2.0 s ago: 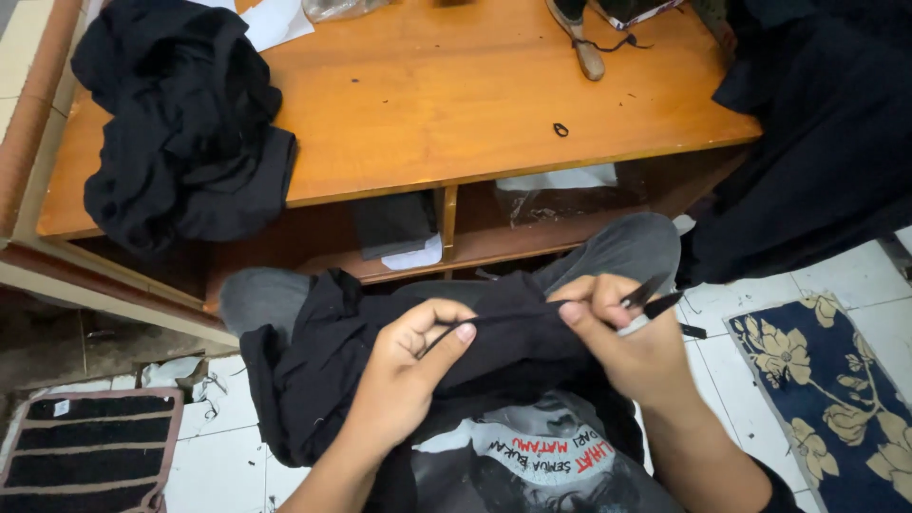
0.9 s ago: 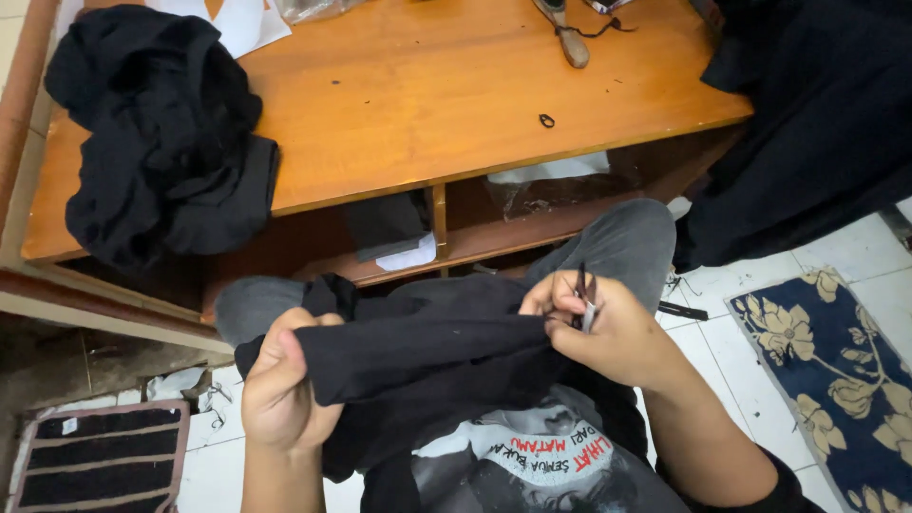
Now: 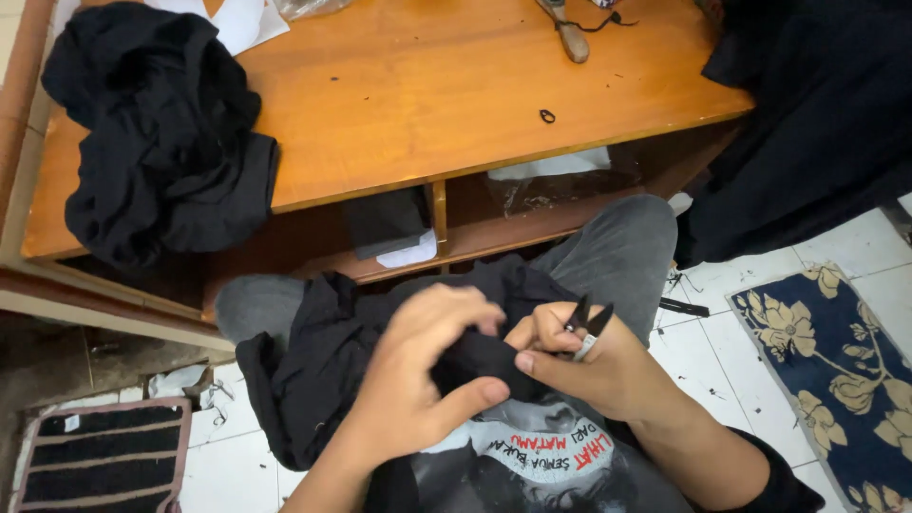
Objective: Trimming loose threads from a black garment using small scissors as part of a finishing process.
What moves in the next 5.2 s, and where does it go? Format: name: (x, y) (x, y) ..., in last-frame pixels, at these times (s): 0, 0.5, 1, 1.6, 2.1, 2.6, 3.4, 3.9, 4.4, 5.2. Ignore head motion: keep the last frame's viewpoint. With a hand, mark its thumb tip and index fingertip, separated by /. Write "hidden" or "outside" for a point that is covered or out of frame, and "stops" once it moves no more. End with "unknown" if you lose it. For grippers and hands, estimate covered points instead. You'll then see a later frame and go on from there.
black garment: (378, 335) (409, 326) (425, 316) (415, 319) (400, 337) (407, 341) (399, 338) (398, 340) (405, 338) (403, 333)
small thread snips: (586, 333) (582, 334) (603, 330) (601, 338) (610, 336) (613, 324) (568, 343) (536, 352) (526, 354) (539, 332)
left hand: (501, 378)/(489, 330) (465, 330)/(458, 363) (474, 362)/(447, 357) (504, 364)/(470, 357) (505, 405)/(479, 364) (486, 383)/(514, 382) (471, 356)/(422, 405) (463, 355)/(445, 404) (469, 354)/(487, 398) (489, 370)/(486, 389)
right hand: (518, 358)/(579, 353) (519, 342)/(576, 350) (541, 332)/(586, 353) (529, 346)/(591, 355) (542, 356)/(601, 355) (540, 340)/(606, 341) (586, 364)/(563, 326) (542, 362)/(527, 337) (532, 355)/(523, 338) (548, 331)/(541, 318)

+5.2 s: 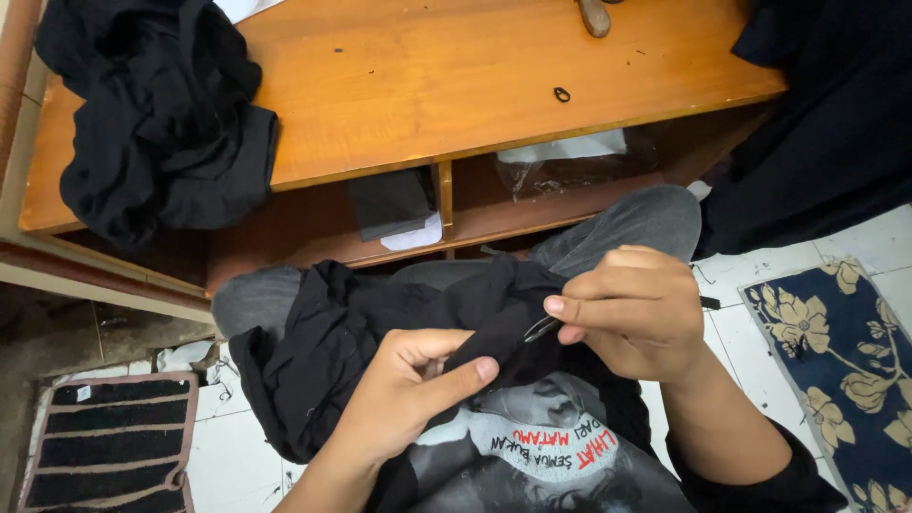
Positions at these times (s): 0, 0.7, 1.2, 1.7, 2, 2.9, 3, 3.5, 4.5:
small thread snips: (547, 325) (532, 356) (539, 357) (530, 364) (528, 363) (537, 358) (536, 360) (537, 358) (527, 366)
left hand: (492, 362)/(488, 382) (497, 358)/(492, 385) (495, 361)/(431, 396) (495, 363)/(425, 393) (493, 363)/(422, 394) (489, 362)/(411, 385) stops
right hand: (556, 324)/(550, 310) (541, 357)/(532, 339) (549, 367)/(535, 338) (545, 372)/(526, 344) (540, 371)/(529, 346) (548, 365)/(536, 341) (543, 364)/(535, 342) (546, 366)/(540, 345) (540, 374)/(529, 348)

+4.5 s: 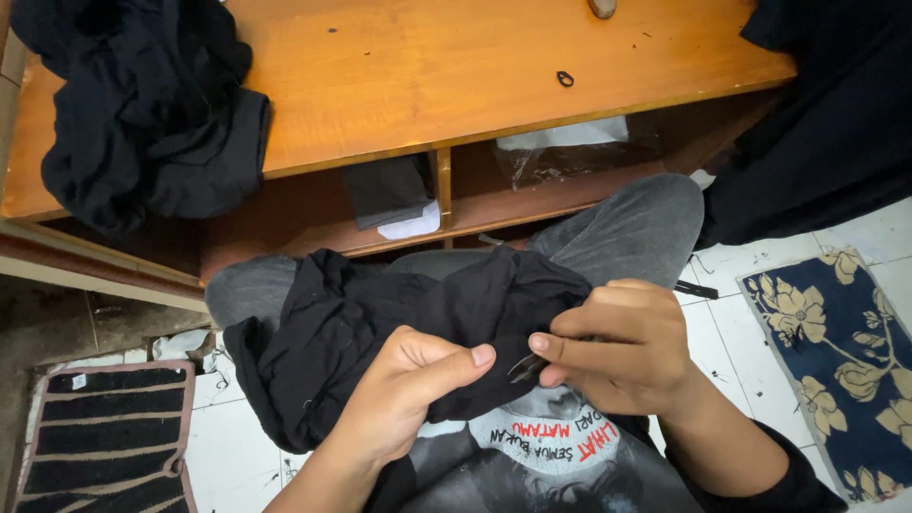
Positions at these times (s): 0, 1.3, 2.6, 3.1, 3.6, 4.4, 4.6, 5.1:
left hand: (495, 353)/(412, 382) (493, 353)/(411, 386) (497, 369)/(417, 398) stops

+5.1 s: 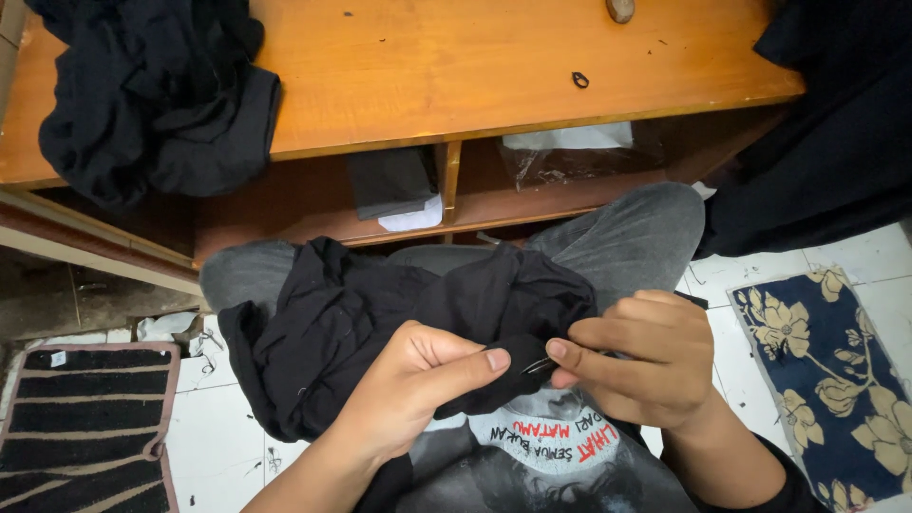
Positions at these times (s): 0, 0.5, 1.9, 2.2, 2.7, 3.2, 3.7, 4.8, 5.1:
left hand: (509, 358)/(431, 387) (509, 359)/(429, 385) (511, 358)/(438, 387) (512, 376)/(521, 380) (519, 382)/(527, 385) (519, 379)/(525, 390) (515, 371)/(513, 393) (515, 368)/(495, 402) (517, 366)/(453, 397)
right hand: (550, 369)/(549, 350) (544, 372)/(543, 353) (539, 374)/(541, 356) (568, 364)/(568, 340) (568, 374)/(561, 352) (558, 386)/(548, 358) (560, 381)/(550, 354) (549, 377)/(548, 355) (551, 374)/(549, 352)

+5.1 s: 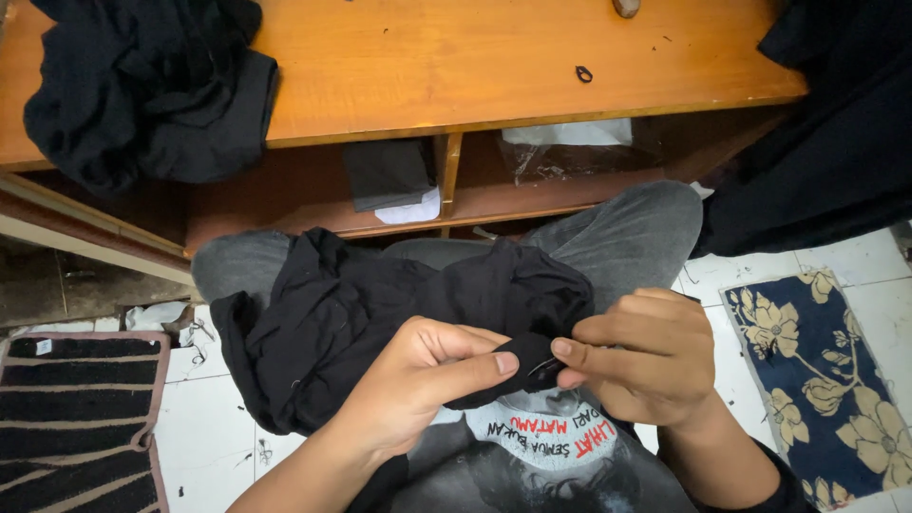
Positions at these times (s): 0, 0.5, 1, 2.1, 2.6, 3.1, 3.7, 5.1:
small thread snips: (549, 365) (546, 365) (540, 368) (552, 355) (538, 361) (547, 356) (556, 316) (535, 260)
left hand: (520, 362)/(456, 392) (517, 360)/(457, 391) (518, 359)/(453, 390) (502, 341)/(521, 308) (504, 346)/(527, 307) (513, 356)/(516, 306) (511, 370)/(510, 274) (534, 376)/(518, 390)
right hand: (555, 370)/(554, 348) (552, 369)/(548, 347) (544, 373)/(545, 350) (562, 365)/(557, 340) (550, 371)/(544, 341) (558, 366)/(551, 338) (540, 322)/(525, 315) (502, 248)/(481, 258)

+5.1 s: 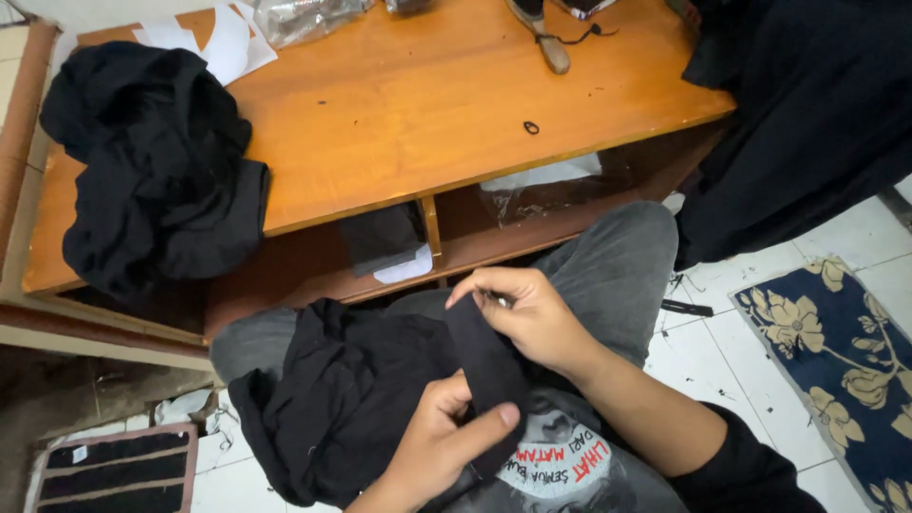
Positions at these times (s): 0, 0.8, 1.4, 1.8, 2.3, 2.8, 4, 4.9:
small thread snips: (499, 299) (516, 419) (498, 464) (488, 460) (524, 428) (524, 458) (518, 383) (511, 388)
left hand: (515, 404)/(504, 419) (357, 360)/(414, 311) (381, 394)/(367, 324) (414, 358)/(475, 339) (355, 376)/(432, 335) (462, 380)/(470, 338) (496, 388)/(488, 393) (502, 392)/(499, 380)
right hand: (469, 294)/(452, 306) (449, 436)/(475, 376) (501, 403)/(485, 400) (490, 404)/(475, 407) (520, 376)/(512, 372) (521, 402)/(515, 405) (522, 392)/(515, 371) (516, 395)/(515, 383)

